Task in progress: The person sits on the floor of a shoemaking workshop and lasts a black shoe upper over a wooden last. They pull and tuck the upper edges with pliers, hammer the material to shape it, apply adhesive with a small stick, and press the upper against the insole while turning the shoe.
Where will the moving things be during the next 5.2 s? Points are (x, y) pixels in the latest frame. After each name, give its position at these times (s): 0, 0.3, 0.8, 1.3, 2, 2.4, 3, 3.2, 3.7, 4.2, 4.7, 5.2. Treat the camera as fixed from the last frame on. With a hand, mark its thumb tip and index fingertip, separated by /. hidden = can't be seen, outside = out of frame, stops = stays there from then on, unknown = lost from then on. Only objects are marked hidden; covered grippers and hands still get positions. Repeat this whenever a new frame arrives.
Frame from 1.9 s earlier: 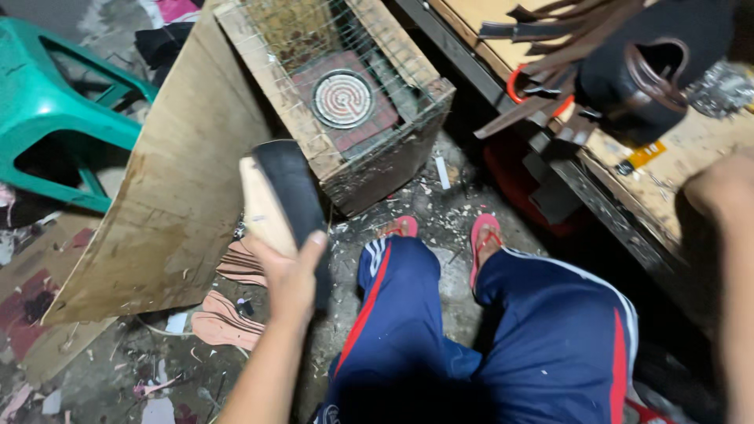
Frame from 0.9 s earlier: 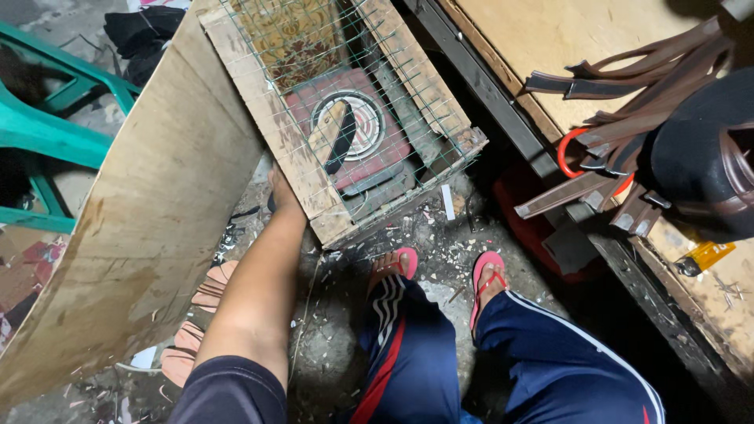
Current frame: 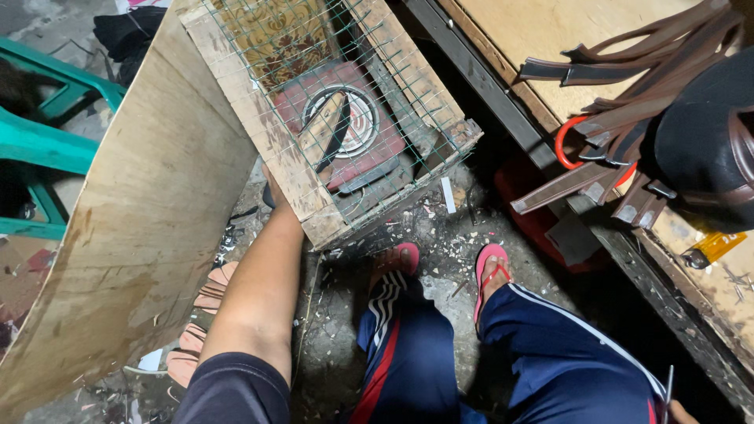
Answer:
black shoe upper on wooden last: (325, 132) (265, 191) (355, 340) outside outside outside outside outside outside outside outside outside
thin metal rod: (668, 389) (663, 387) (442, 389) outside outside outside outside outside stops
left hand: (310, 132)/(299, 124) (290, 187)/(266, 169) (291, 285)/(341, 287) (399, 393)/(419, 373) (435, 381)/(443, 384) outside (422, 418)/(390, 358) outside/(412, 373) outside/(435, 388) outside/(436, 338) outside/(486, 409) outside
right hand: (643, 390)/(652, 377) (638, 381)/(645, 367) (481, 423)/(459, 382) outside/(463, 416) outside outside outside outside outside outside outside outside

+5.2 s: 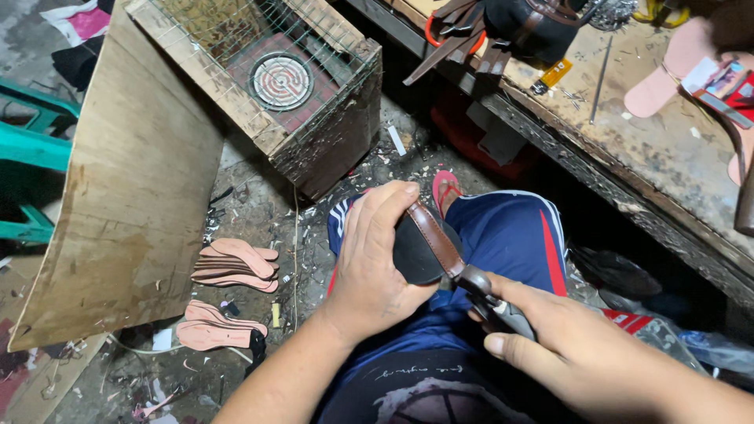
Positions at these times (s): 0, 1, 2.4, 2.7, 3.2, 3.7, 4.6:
black shoe upper on wooden last: (424, 244) (414, 189) (386, 170) (388, 184) (392, 260) (461, 242) (479, 249)
metal lasting pliers: (492, 304) (476, 223) (430, 194) (445, 225) (511, 269) (524, 323) (524, 323)
left hand: (441, 264)/(411, 189) (425, 212)/(401, 137) (381, 158)/(378, 104) (386, 190)/(376, 124) (394, 296)/(374, 198) (486, 273)/(510, 194) (472, 275)/(487, 193)
right hand: (495, 344)/(473, 286) (465, 249)/(461, 223) (417, 213)/(414, 212) (436, 247)/(418, 243) (508, 294)/(509, 250) (525, 191)/(522, 212) (530, 212)/(508, 220)

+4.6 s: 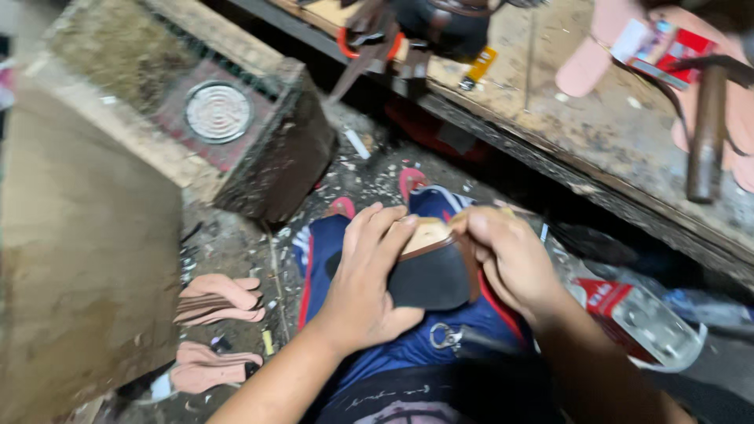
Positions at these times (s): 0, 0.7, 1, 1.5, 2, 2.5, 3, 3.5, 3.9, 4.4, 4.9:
black shoe upper on wooden last: (426, 269) (345, 321) (340, 259) (391, 346) (415, 366) (391, 337) (383, 359) (345, 307) (336, 288) (322, 299) (349, 290)
left hand: (421, 298)/(416, 218) (356, 327)/(323, 262) (331, 309)/(290, 255) (385, 395)/(404, 305) outside/(414, 353) (396, 373)/(406, 304) (382, 387)/(384, 339) (326, 282)/(346, 272) (287, 228)/(325, 233) (304, 252)/(315, 192) (328, 247)/(309, 204)
right hand: (475, 218)/(456, 228) (392, 316)/(366, 267) (374, 288)/(369, 248) (421, 376)/(387, 283) (438, 399)/(408, 331) (414, 333)/(392, 270) (410, 395)/(383, 316) (373, 375)/(374, 287) (352, 323)/(353, 262) (353, 248)/(337, 246) (365, 255)/(363, 242)

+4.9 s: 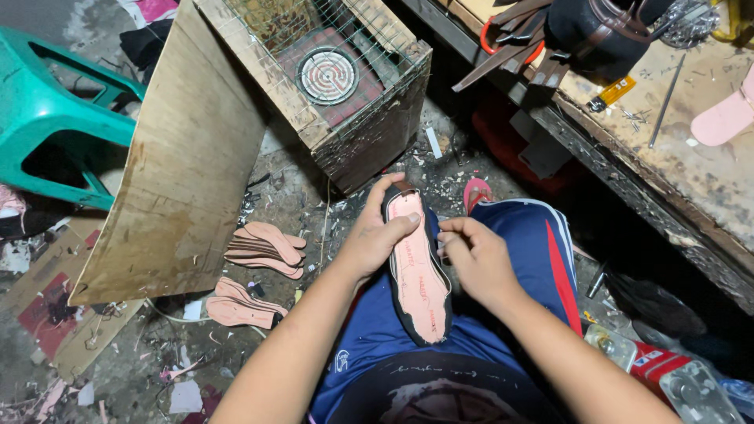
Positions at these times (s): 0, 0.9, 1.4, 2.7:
left hand: (413, 221)/(403, 177) (418, 224)/(411, 177) (419, 223)/(409, 179) (432, 220)/(416, 173)
right hand: (440, 241)/(439, 229) (434, 209)/(438, 206) (432, 202)/(434, 195) (447, 201)/(455, 203)

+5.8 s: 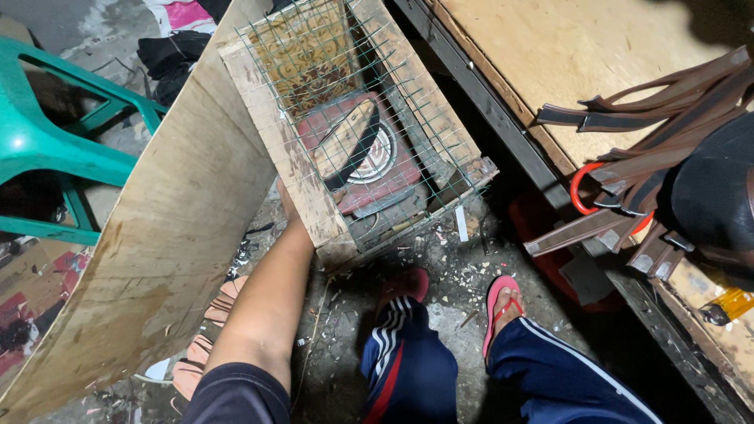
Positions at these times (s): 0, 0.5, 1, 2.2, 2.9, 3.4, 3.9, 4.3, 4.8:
black shoe upper on wooden last: (348, 141) (340, 146) (310, 342) outside outside outside outside outside outside
left hand: (340, 170)/(306, 152) (329, 178)/(298, 162) (305, 399)/(312, 340) outside outside outside outside/(524, 414) outside/(532, 400) outside/(592, 348)

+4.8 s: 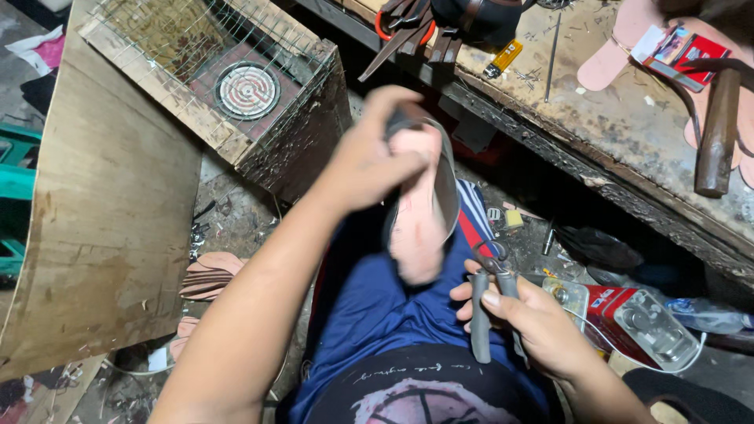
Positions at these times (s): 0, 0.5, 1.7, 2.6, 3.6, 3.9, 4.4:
black shoe upper on wooden last: (419, 200) (411, 222) (412, 233) (409, 219) (423, 223) (417, 225) (413, 225)
metal lasting pliers: (491, 294) (416, 265) (402, 285) (429, 247) (451, 271) (452, 263) (464, 243)
left hand: (417, 168)/(407, 112) (363, 254)/(363, 224) (358, 269)/(372, 232) (378, 249)/(380, 210) (398, 251)/(396, 203) (423, 245)/(422, 201) (420, 244)/(421, 200)
right hand: (489, 294)/(467, 266) (414, 289)/(412, 268) (405, 304)/(416, 284) (442, 265)/(451, 252) (447, 271)/(438, 269) (449, 264)/(436, 258) (457, 259)/(462, 243)

